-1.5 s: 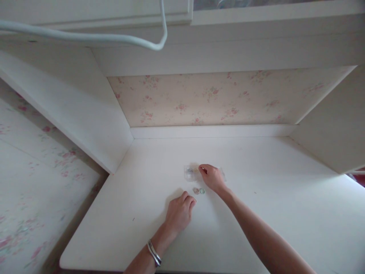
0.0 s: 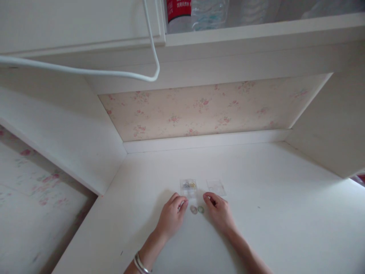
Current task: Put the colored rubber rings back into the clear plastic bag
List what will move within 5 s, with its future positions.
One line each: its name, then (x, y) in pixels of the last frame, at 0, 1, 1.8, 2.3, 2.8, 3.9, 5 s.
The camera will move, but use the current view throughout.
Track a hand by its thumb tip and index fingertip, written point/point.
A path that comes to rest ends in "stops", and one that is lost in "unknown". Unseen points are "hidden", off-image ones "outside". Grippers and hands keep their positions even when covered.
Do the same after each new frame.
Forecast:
left hand: (187, 201)/(189, 204) (194, 213)/(197, 213) (194, 212)/(196, 213) (189, 205)/(191, 206) (184, 195)/(187, 195) (192, 212)/(195, 212) (185, 199)/(186, 196)
right hand: (206, 196)/(203, 197) (205, 188)/(204, 188) (204, 190)/(203, 190) (200, 200)/(198, 201) (196, 214)/(193, 213) (195, 197)/(192, 194) (194, 216)/(192, 215)

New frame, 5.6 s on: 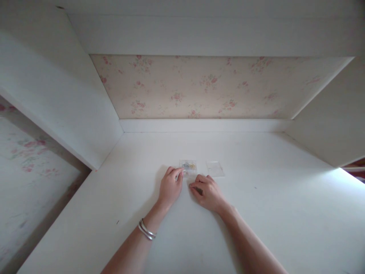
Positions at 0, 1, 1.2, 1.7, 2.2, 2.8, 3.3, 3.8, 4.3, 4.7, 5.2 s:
left hand: (182, 173)/(185, 170) (189, 191)/(191, 192) (188, 188)/(190, 189) (184, 176)/(186, 177) (185, 176)/(188, 172) (181, 180)/(186, 181) (196, 190)/(199, 188) (199, 191)/(200, 192) (201, 194)/(200, 192) (198, 192)/(199, 193) (187, 179)/(187, 179)
right hand: (193, 188)/(190, 190) (195, 172)/(192, 171) (197, 172)/(194, 172) (193, 189)/(191, 192) (192, 190)/(189, 194) (192, 173)/(189, 173) (212, 164)/(209, 164) (206, 165)/(202, 166) (203, 168)/(200, 169) (202, 168)/(199, 170) (200, 192)/(199, 191)

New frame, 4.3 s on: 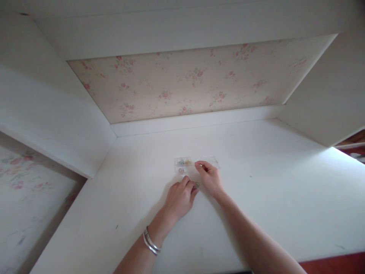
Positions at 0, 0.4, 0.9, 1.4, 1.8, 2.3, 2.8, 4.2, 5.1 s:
green rubber ring: (197, 185) (196, 186) hidden hidden hidden hidden hidden (188, 170) hidden
clear plastic lid: (212, 161) (212, 161) (212, 161) (212, 161) (212, 161) (212, 161) (212, 161) (208, 162) (195, 163)
left hand: (196, 189)/(195, 188) (194, 188)/(195, 189) (181, 177)/(182, 176) (183, 173)/(183, 172) (187, 170)/(187, 170) (185, 173)/(187, 170) (197, 187)/(197, 189) (178, 168)/(179, 162) (194, 180)/(183, 159)
right hand: (197, 163)/(194, 165) (196, 164)/(194, 166) (195, 188)/(195, 187) (196, 184)/(192, 185) (196, 180)/(194, 184) (197, 166)/(194, 168) (191, 165)/(188, 166) (205, 167)/(210, 157) (207, 159)/(196, 154)

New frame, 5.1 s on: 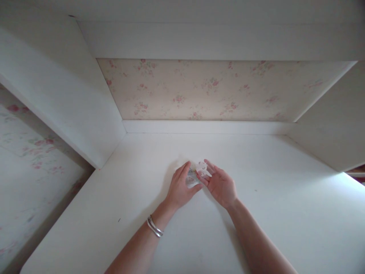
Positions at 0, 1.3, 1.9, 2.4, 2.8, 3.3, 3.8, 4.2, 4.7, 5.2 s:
small clear plastic box: (191, 176) (192, 175) (191, 176) (192, 178) (192, 179) (194, 182) stops
clear plastic lid: (202, 168) (194, 172) (193, 173) (195, 174) (196, 175) (198, 178) stops
left hand: (200, 185)/(191, 163) (193, 181)/(186, 162) (194, 182)/(186, 163) (195, 187)/(190, 167) (196, 189)/(191, 168) (198, 193)/(194, 171) stops
right hand: (215, 166)/(204, 160) (202, 174)/(199, 170) (202, 174)/(198, 170) (204, 174)/(200, 170) (206, 174)/(201, 168) (207, 171)/(202, 170) stops

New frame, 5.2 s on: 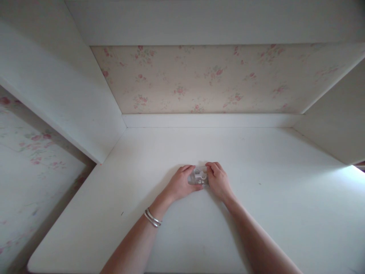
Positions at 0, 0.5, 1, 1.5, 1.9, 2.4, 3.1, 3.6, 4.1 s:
small clear plastic box: (197, 177) (197, 178) (198, 177) (199, 179) (195, 171) (198, 168) (202, 175) (204, 181) (201, 169)
clear plastic lid: (201, 174) (200, 174) (201, 175) (199, 179) (196, 169) (198, 165) (202, 174) (204, 179) (202, 168)
left hand: (202, 188)/(197, 167) (202, 189)/(197, 168) (204, 189)/(197, 165) (195, 167)/(197, 172) (188, 162)/(190, 162) (199, 172)/(196, 161) (197, 171)/(198, 177) (200, 175)/(196, 184) (193, 167)/(191, 178)
right hand: (210, 167)/(204, 166) (208, 168)/(203, 165) (208, 163)/(204, 164) (205, 165)/(202, 166) (202, 167)/(198, 161) (206, 164)/(203, 158) (209, 163)/(202, 163) (206, 165)/(201, 166) (205, 166)/(203, 159)

